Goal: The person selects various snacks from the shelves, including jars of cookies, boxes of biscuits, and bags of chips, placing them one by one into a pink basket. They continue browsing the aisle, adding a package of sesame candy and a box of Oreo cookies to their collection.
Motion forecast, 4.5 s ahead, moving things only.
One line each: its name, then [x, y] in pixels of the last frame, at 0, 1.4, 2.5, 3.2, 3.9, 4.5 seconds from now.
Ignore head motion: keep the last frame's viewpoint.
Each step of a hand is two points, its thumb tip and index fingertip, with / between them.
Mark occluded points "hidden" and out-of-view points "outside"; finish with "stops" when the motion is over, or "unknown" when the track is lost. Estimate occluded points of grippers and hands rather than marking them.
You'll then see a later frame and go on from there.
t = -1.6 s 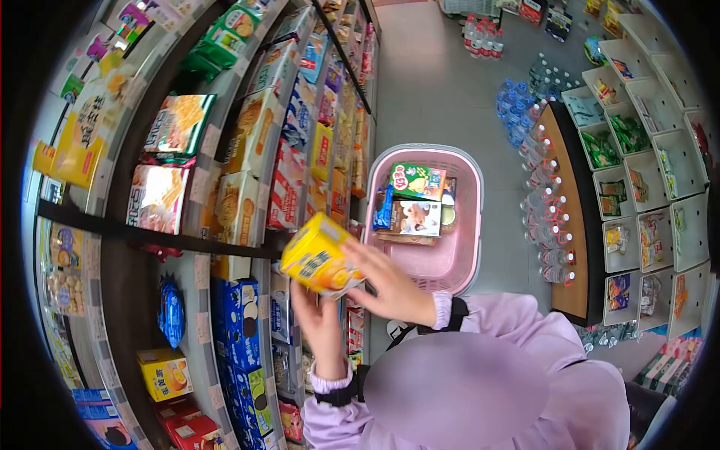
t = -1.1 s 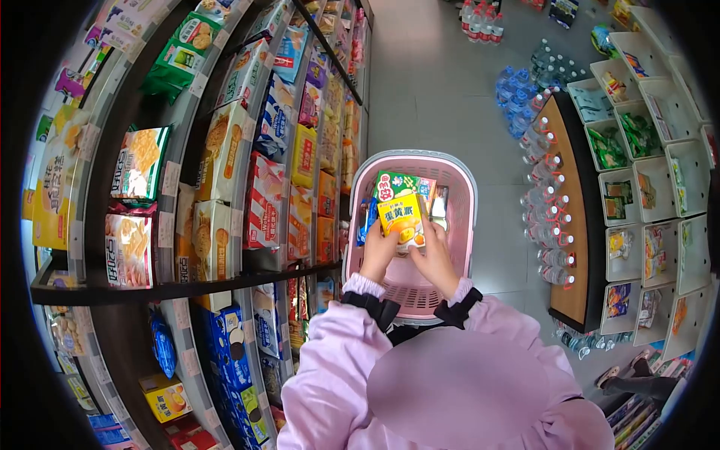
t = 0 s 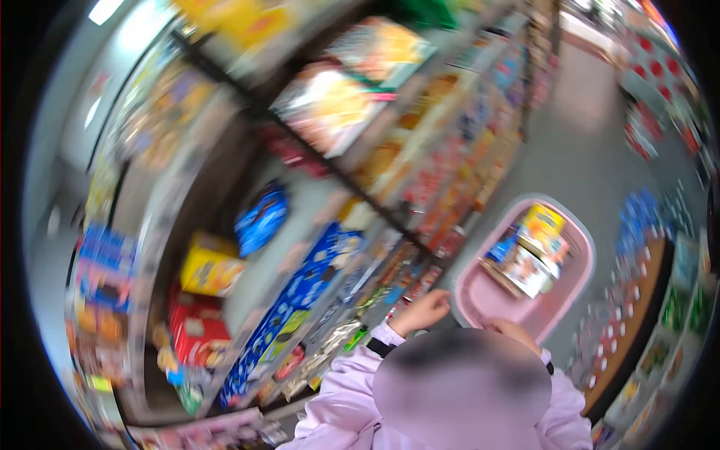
red choco pie box: [202, 340] [191, 336] [520, 258] stops
blue snack cup with yellow top: [180, 377] [180, 377] [180, 377] [180, 377] [172, 370] [287, 386]
left hand: [448, 309]/[449, 295] [229, 375]/[194, 362] [513, 267]/[512, 250] [403, 325]/[404, 310] [187, 383]/[172, 378] unknown
right hand: [487, 336]/[485, 324] [247, 364]/[220, 332] [508, 293]/[530, 273] [443, 336]/[442, 317] [197, 376]/[183, 351] unknown

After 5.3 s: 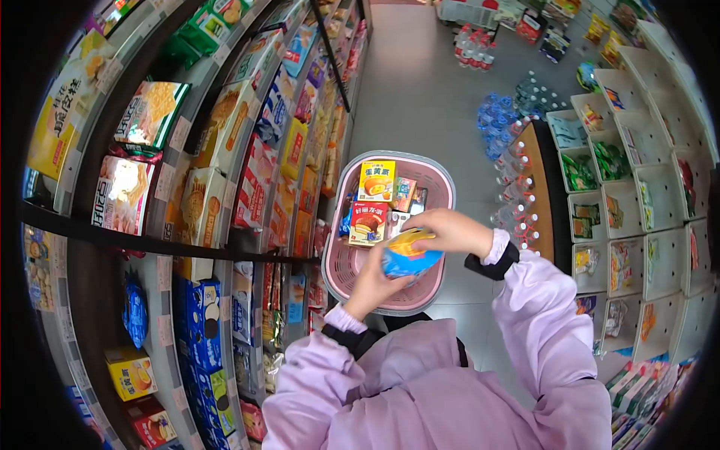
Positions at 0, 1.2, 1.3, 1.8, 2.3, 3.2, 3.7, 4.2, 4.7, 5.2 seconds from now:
blue snack cup with yellow top: [409, 254] [432, 202] [434, 203] [440, 216] [437, 235] [421, 258] [407, 270] [409, 266] stops
left hand: [410, 278]/[392, 241] [431, 225]/[420, 206] [430, 229]/[419, 210] [415, 258]/[409, 235] [397, 287]/[395, 272] [374, 306]/[375, 293] [310, 328]/[311, 312] outside outside outside
right hand: [418, 245]/[406, 227] [435, 193]/[446, 180] [436, 194]/[449, 179] [449, 204]/[453, 196] [441, 225]/[441, 217] [416, 254]/[419, 244] [380, 284]/[379, 276] outside outside outside

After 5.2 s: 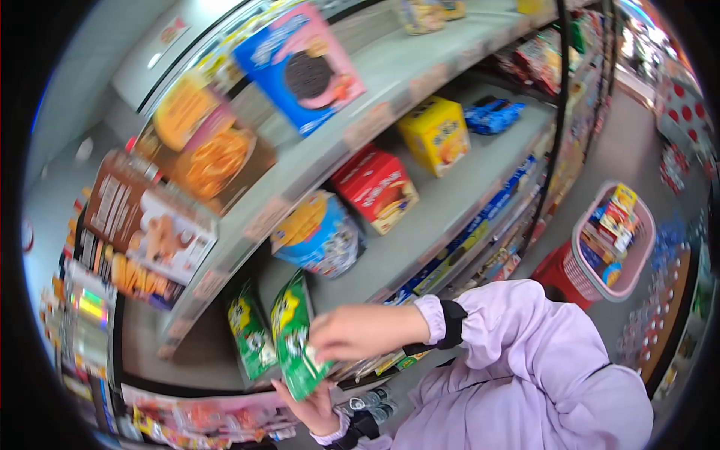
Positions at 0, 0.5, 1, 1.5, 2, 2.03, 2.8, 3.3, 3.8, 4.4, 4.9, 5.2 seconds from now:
green snack bag: [298, 335] [417, 318] [617, 221] [642, 236] [639, 242] [640, 242] [635, 251] stops
blue Oreo box: [507, 187] [507, 187] [507, 187] [507, 187] [507, 187] [507, 187] [507, 187] [503, 191] [516, 193] [580, 228] [607, 246] [597, 255]
left hand: [274, 382]/[285, 358] [451, 353]/[417, 322] [621, 238]/[616, 217] [638, 246]/[636, 233] [640, 258]/[640, 248] [639, 260]/[638, 250] [540, 232]/[538, 220] [495, 235]/[484, 219] [513, 226]/[492, 201] [578, 237]/[581, 206] [617, 233]/[625, 221] [604, 243]/[609, 236]
right hand: [326, 362]/[328, 353] [511, 330]/[508, 316] [626, 247]/[618, 233] [644, 241]/[642, 243] [634, 257]/[636, 251] [634, 258]/[636, 251] [570, 210]/[563, 196] [503, 205]/[490, 188] [531, 197]/[513, 179] [600, 230]/[600, 201] [625, 256]/[630, 232] [612, 253]/[616, 237]

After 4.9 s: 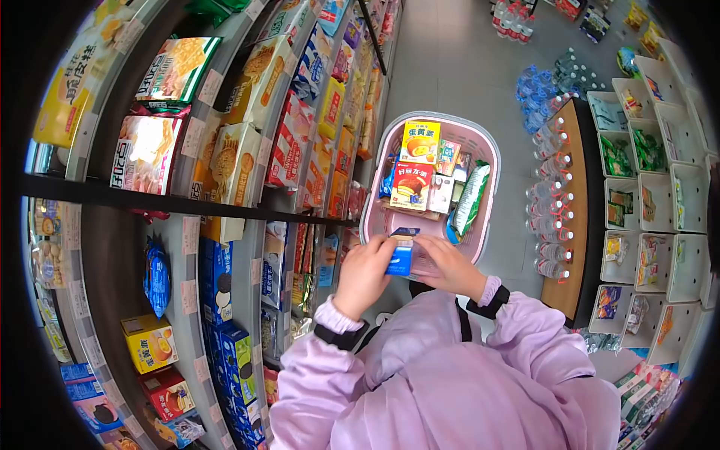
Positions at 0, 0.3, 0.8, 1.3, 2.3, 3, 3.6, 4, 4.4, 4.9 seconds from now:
blue Oreo box: [401, 253] [410, 238] [395, 219] [406, 212] [428, 229] [428, 229] [428, 229] hidden hidden hidden
blue and green Oreo box: [238, 362] [238, 362] [238, 362] [238, 362] [242, 361] [293, 359] [437, 253] [414, 230] [410, 224] [418, 227]
left hand: [387, 268]/[394, 244] [400, 241]/[406, 225] [386, 259]/[384, 239] [298, 332]/[290, 320] [249, 392]/[225, 385] [287, 394]/[264, 380] [396, 255]/[405, 232] [407, 246]/[401, 223] [414, 257]/[411, 240] [329, 316]/[321, 303]
right hand: [424, 275]/[420, 238] [416, 252]/[415, 224] [395, 227]/[394, 203] [383, 251]/[377, 224] [243, 348]/[225, 342] [305, 363]/[280, 332] [461, 271]/[464, 247] [440, 243]/[442, 223] [435, 238]/[434, 218] [364, 313]/[353, 300]

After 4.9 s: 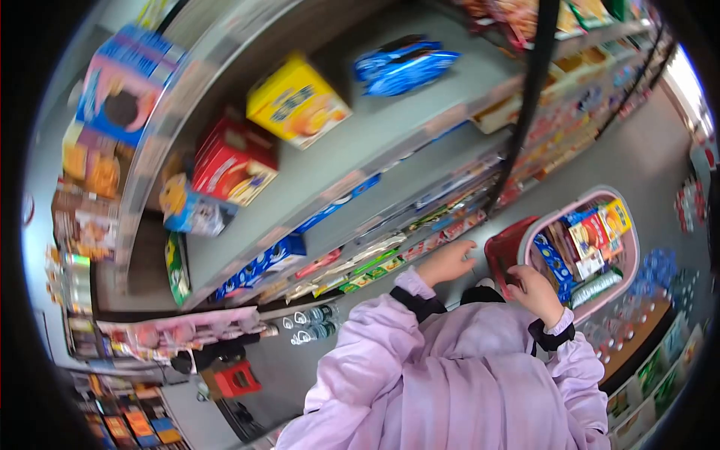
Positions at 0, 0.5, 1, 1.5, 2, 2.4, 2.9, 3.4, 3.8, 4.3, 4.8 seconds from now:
blue and white Oreo box: [273, 258] [273, 258] [266, 268] [305, 284] [524, 280] [568, 275] [564, 258] [555, 259] stops
left hand: [472, 261]/[473, 245] [261, 289]/[248, 275] [253, 293]/[234, 281] [285, 302]/[256, 267] [497, 253]/[496, 243] [551, 258]/[557, 251] [538, 277]/[541, 269] [374, 269]/[374, 253] [249, 303]/[246, 294] [234, 308]/[232, 300] [242, 311]/[231, 308]
right hand: [511, 289]/[512, 272] [312, 270]/[300, 252] [288, 261]/[281, 251] [345, 299]/[335, 276] [562, 314]/[565, 296] [576, 305]/[593, 296] [573, 289]/[590, 277] [464, 291]/[460, 272] [275, 299]/[261, 286] [246, 294]/[246, 286] [249, 300]/[237, 277]

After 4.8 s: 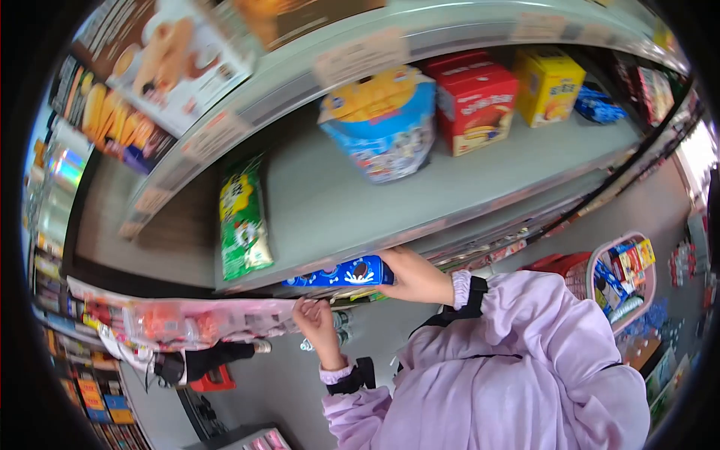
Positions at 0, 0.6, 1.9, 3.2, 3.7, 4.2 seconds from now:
blue and pink Oreo box: [339, 273] [536, 255] [622, 275] [617, 279] stops
left hand: [323, 304]/[302, 298] [487, 266]/[478, 243] [613, 278]/[612, 273] [535, 229]/[532, 220] [538, 222]/[534, 217] [533, 219]/[530, 224]
right hand: [381, 287]/[371, 253] [581, 288]/[589, 256] [637, 294]/[652, 275] [570, 185]/[571, 179] [578, 195]/[578, 193] [587, 204]/[589, 199]

